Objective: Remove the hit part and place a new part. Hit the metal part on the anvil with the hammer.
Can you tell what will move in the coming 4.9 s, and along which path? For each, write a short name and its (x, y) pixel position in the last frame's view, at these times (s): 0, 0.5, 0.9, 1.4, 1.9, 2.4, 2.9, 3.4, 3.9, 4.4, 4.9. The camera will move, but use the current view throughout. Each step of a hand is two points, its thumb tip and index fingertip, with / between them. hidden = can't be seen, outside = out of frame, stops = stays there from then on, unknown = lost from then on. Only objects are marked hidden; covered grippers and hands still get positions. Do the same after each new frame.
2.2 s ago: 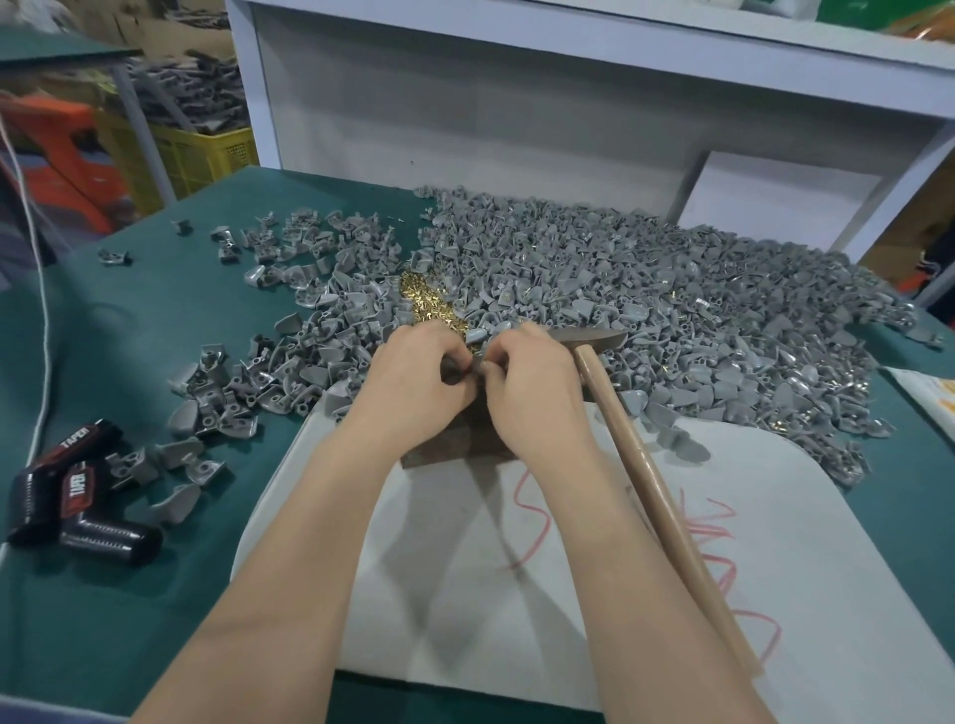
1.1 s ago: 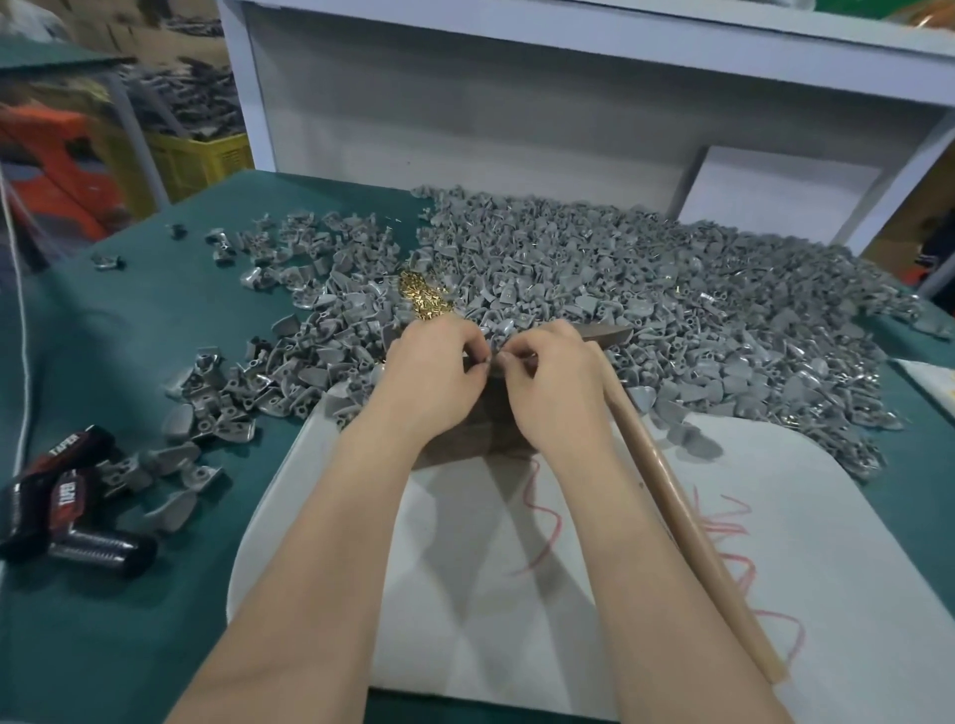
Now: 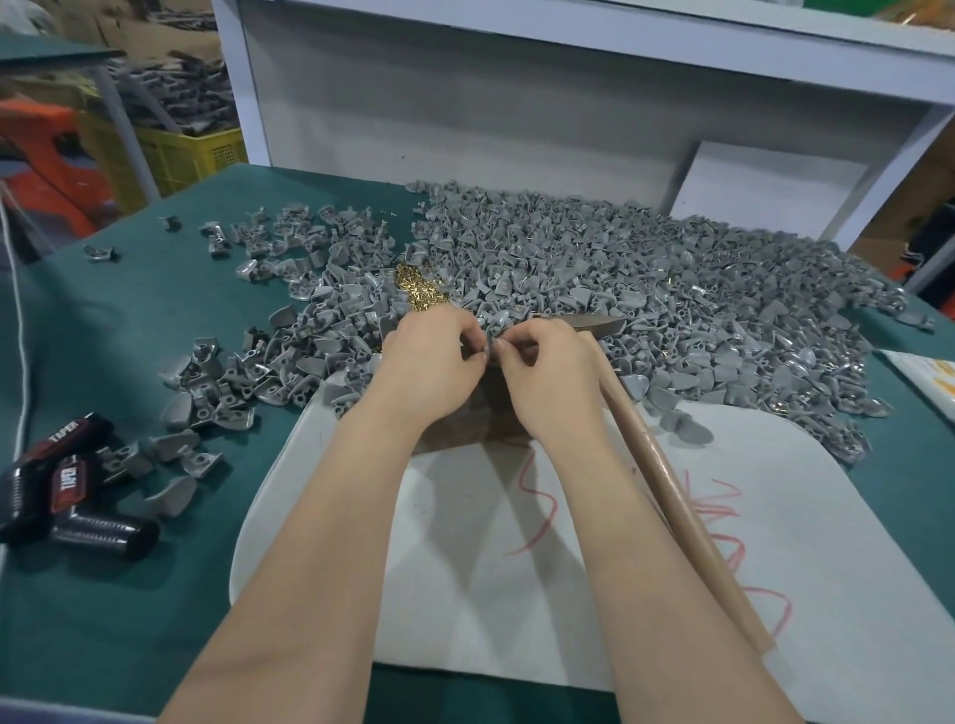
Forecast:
wooden-handled hammer: (652, 457) (652, 457) (652, 457) (647, 408) (679, 394) (671, 408) (659, 406) (644, 427) (629, 449) stops
small grey metal part: hidden hidden hidden hidden hidden hidden hidden hidden (447, 343) (424, 327) (433, 323)
left hand: (484, 347)/(485, 351) (485, 346)/(484, 350) (484, 348)/(483, 352) (481, 351)/(483, 356) (480, 351)/(481, 355) (474, 349)/(478, 357) (474, 348)/(481, 356) (487, 335)/(492, 334) (387, 269)/(399, 246) (266, 278)/(268, 248) (238, 285)/(232, 255)
right hand: (499, 337)/(495, 341) (505, 340)/(499, 343) (511, 326)/(508, 326) (588, 352)/(600, 349) (581, 344)/(568, 288) (575, 350)/(558, 295) (580, 346)/(572, 297) (522, 330)/(522, 304) (555, 272)/(544, 265) (413, 316)/(423, 322) (446, 309)/(457, 312)

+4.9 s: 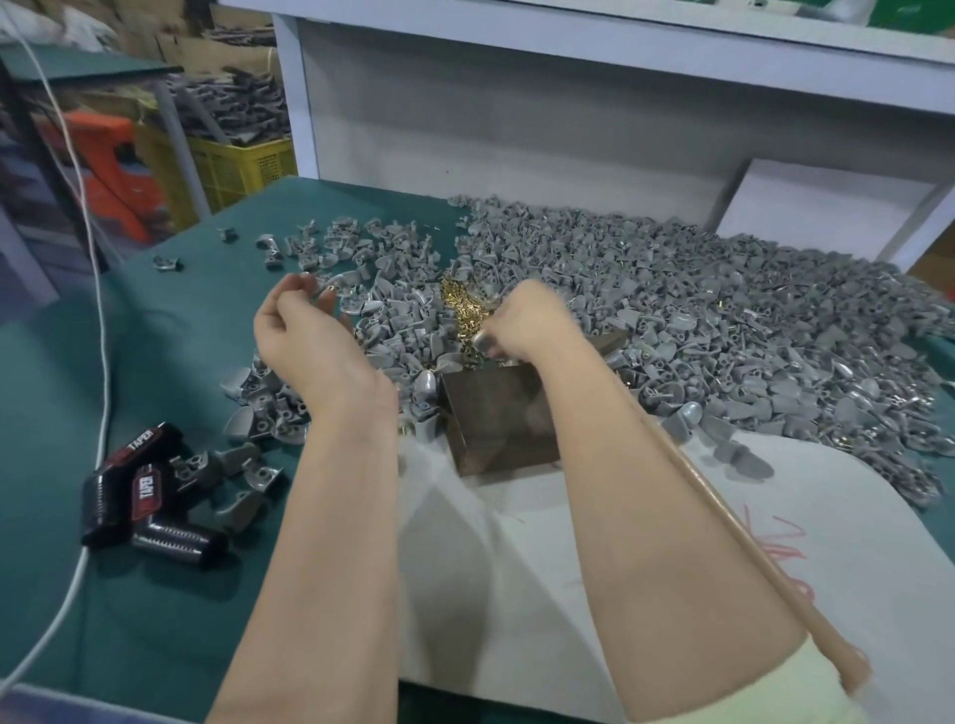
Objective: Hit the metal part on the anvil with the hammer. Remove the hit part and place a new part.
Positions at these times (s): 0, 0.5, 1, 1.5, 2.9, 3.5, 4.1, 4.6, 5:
small grey metal part: hidden hidden hidden hidden (395, 288) (393, 285) (418, 275) (433, 273) (524, 362)
left hand: (305, 304)/(302, 275) (305, 294)/(301, 268) (323, 301)/(320, 273) (340, 300)/(338, 273) (394, 283)/(389, 267) (403, 288)/(383, 260) (410, 273)/(408, 263) (425, 278)/(425, 268) (541, 355)/(544, 357)
right hand: (495, 328)/(505, 330) (415, 389)/(393, 393) (546, 297)/(571, 249) (416, 358)/(407, 370) (447, 315)/(441, 302) (439, 353)/(439, 343) (418, 342)/(420, 338) (457, 308)/(459, 321) (587, 349)/(566, 338)

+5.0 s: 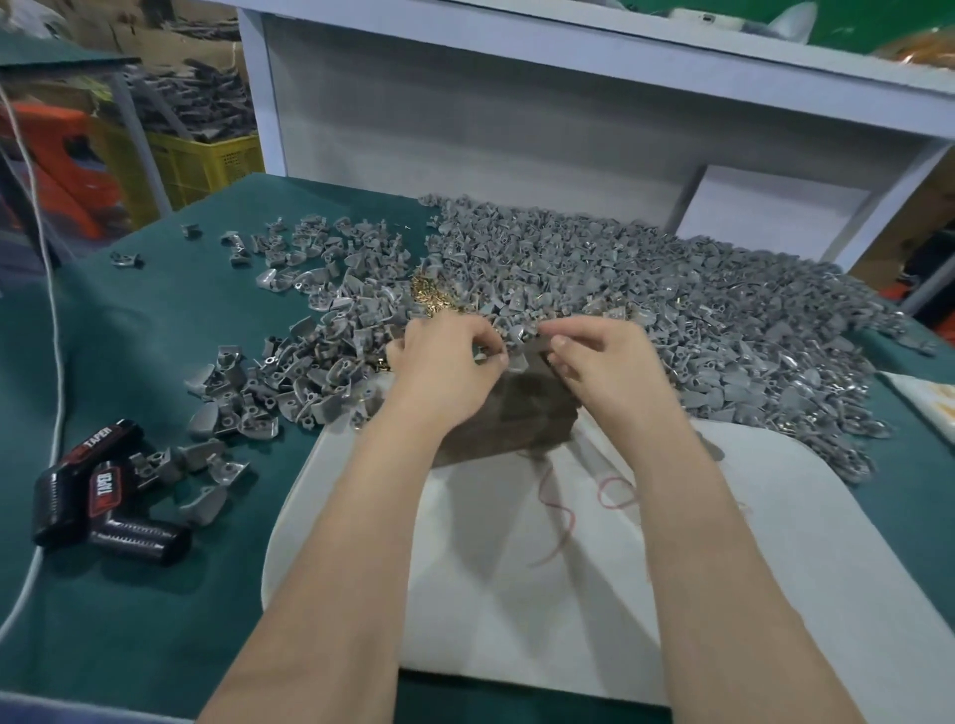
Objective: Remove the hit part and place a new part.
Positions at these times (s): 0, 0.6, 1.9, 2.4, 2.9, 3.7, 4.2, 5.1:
wooden-handled hammer: (655, 472) (655, 472) (655, 472) (655, 472) (655, 472) (655, 472) (643, 470) (707, 419)
small grey metal part: (491, 355) (521, 375) (514, 376) (512, 376) (513, 376) (511, 372) (520, 375) (512, 371)
left hand: (508, 348)/(510, 350) (523, 345)/(528, 349) (511, 369)/(510, 374) (508, 368)/(509, 372) (509, 369)/(509, 372) (504, 363)/(505, 370) (509, 368)/(508, 375) (500, 367)/(497, 375)
right hand: (552, 342)/(531, 332) (530, 342)/(527, 336) (524, 362)/(517, 366) (526, 363)/(520, 366) (527, 362)/(520, 364) (526, 360)/(520, 355) (578, 388)/(587, 406) (623, 330)/(625, 263)

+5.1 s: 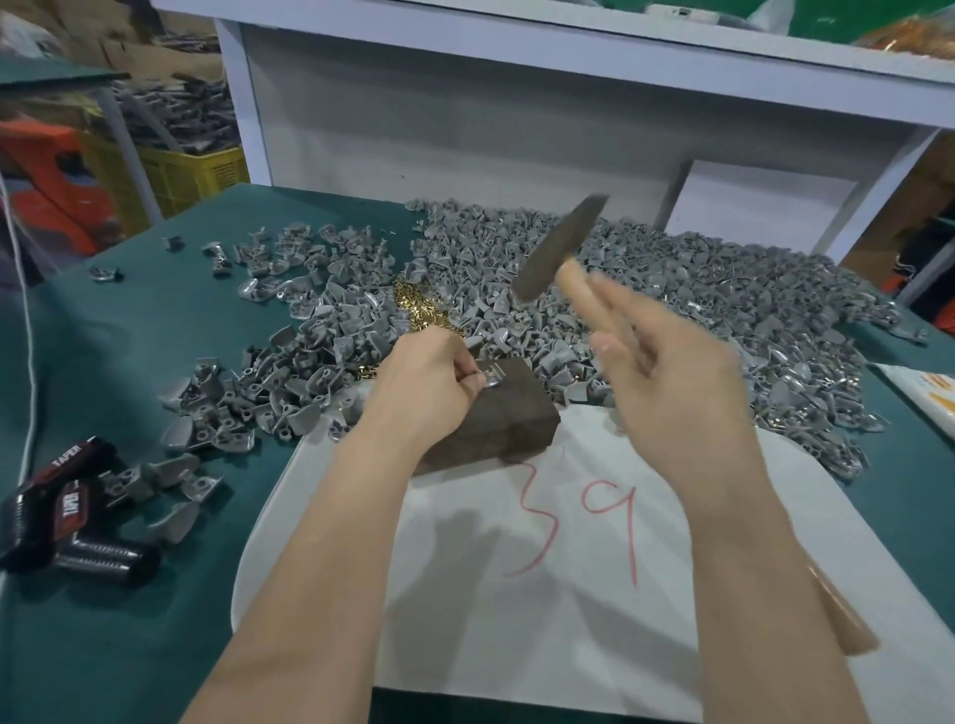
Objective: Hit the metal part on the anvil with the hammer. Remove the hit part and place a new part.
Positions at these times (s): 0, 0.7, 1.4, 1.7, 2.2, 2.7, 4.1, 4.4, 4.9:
wooden-handled hammer: (679, 418) (675, 395) (635, 466) (651, 470) stops
small grey metal part: (491, 375) (490, 373) (498, 367) (567, 286) hidden hidden hidden hidden hidden
small grey metal part: hidden hidden hidden hidden hidden (418, 328) (279, 262) (304, 266) (347, 268)
left hand: (480, 371)/(477, 379) (476, 370)/(474, 379) (489, 361)/(490, 364) (454, 300)/(454, 285) (285, 271)/(282, 241) (360, 266)/(369, 246) (284, 265)/(268, 269) (309, 266)/(295, 270) (353, 274)/(343, 266)
right hand: (597, 329)/(596, 261) (596, 323)/(591, 246) (564, 352)/(578, 328) (553, 286)/(561, 267) (372, 396)/(358, 377) (420, 322)/(418, 318) (377, 347)/(376, 358) (385, 364)/(403, 355) (383, 343)/(389, 348)

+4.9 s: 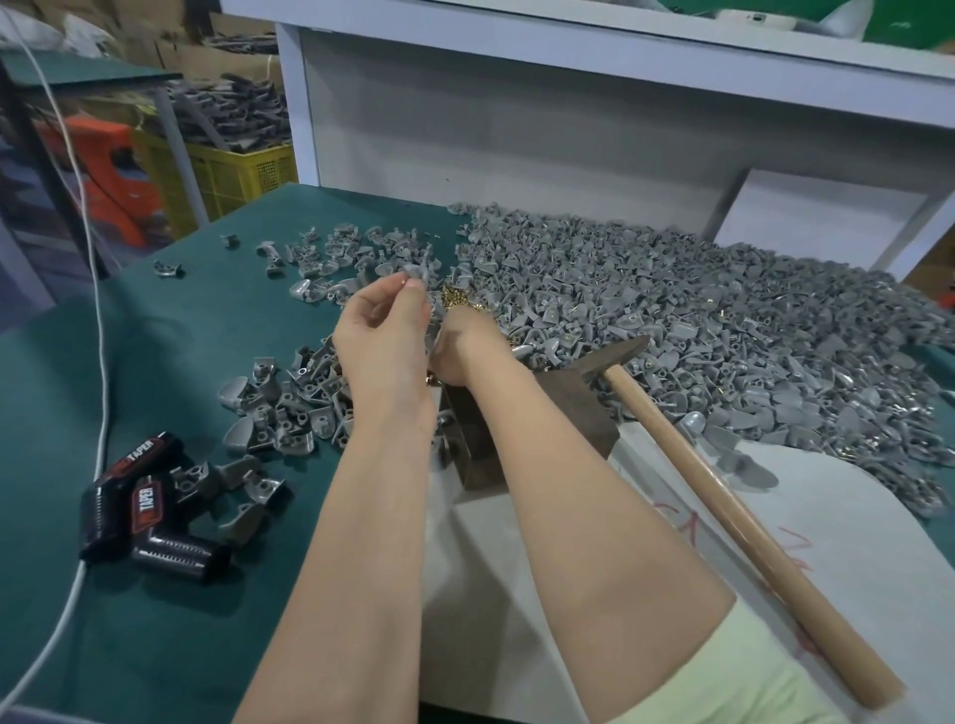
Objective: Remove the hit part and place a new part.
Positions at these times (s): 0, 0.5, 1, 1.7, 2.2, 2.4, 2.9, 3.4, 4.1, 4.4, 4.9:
small grey metal part: (413, 276) (548, 400) (550, 389) (545, 357) hidden hidden hidden hidden hidden hidden hidden
small grey metal part: hidden hidden hidden hidden hidden hidden (497, 305) (537, 346) (548, 316) hidden hidden
tiny brass rivet: hidden (600, 381) (555, 386) (567, 396) (576, 403) stops
left hand: (418, 283)/(410, 275) (520, 380)/(561, 386) (559, 392)/(549, 380) (532, 365)/(548, 340) (349, 292)/(336, 264) (343, 295)/(329, 273) (469, 294)/(474, 274) (544, 354)/(543, 335) (524, 325)/(510, 293) (332, 303)/(321, 278) (338, 303)/(326, 283)
right hand: (435, 350)/(440, 355) (601, 381)/(602, 370) (560, 385)/(551, 383) (540, 359)/(537, 349) (418, 364)/(414, 346) (404, 345)/(403, 343) (507, 307)/(498, 301) (569, 383)/(571, 378) (558, 303)/(555, 303) (466, 320)/(457, 302) (418, 342)/(413, 339)

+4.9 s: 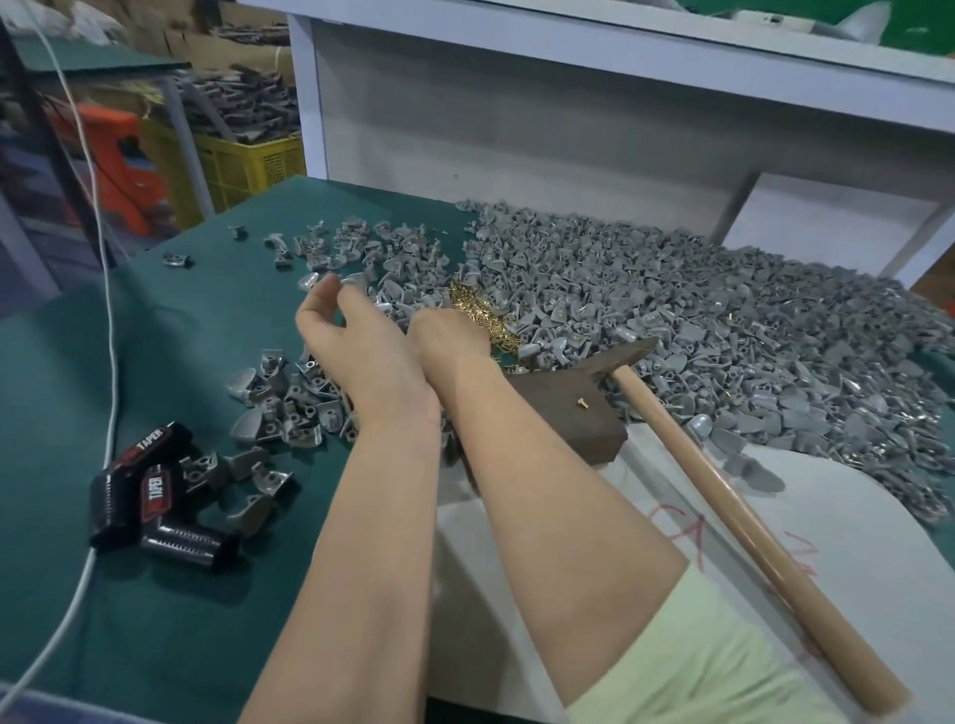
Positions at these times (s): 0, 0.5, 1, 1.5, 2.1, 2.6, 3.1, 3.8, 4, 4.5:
small grey metal part: hidden (507, 296) (575, 356) (561, 396) (567, 398) (567, 398) (558, 399) stops
tiny brass rivet: (582, 403) (582, 403) (589, 388) (597, 372) (578, 354) (568, 378) (570, 367) (573, 351) (572, 375) hidden
left hand: (349, 296)/(338, 277) (501, 300)/(507, 277) (572, 362)/(581, 346) (556, 388)/(549, 385) (578, 363)/(584, 366) (565, 391)/(564, 379) (555, 392)/(555, 390) (565, 352)/(574, 355) (558, 383)/(560, 373) (553, 388)/(553, 390)
right hand: (426, 338)/(421, 334) (512, 298)/(502, 286) (595, 344)/(585, 347) (597, 366)/(599, 370) (579, 354)/(582, 347) (570, 374)/(570, 380) (566, 379)/(565, 385) (572, 348)/(572, 356) (575, 364)/(577, 371) (560, 377)/(559, 385)

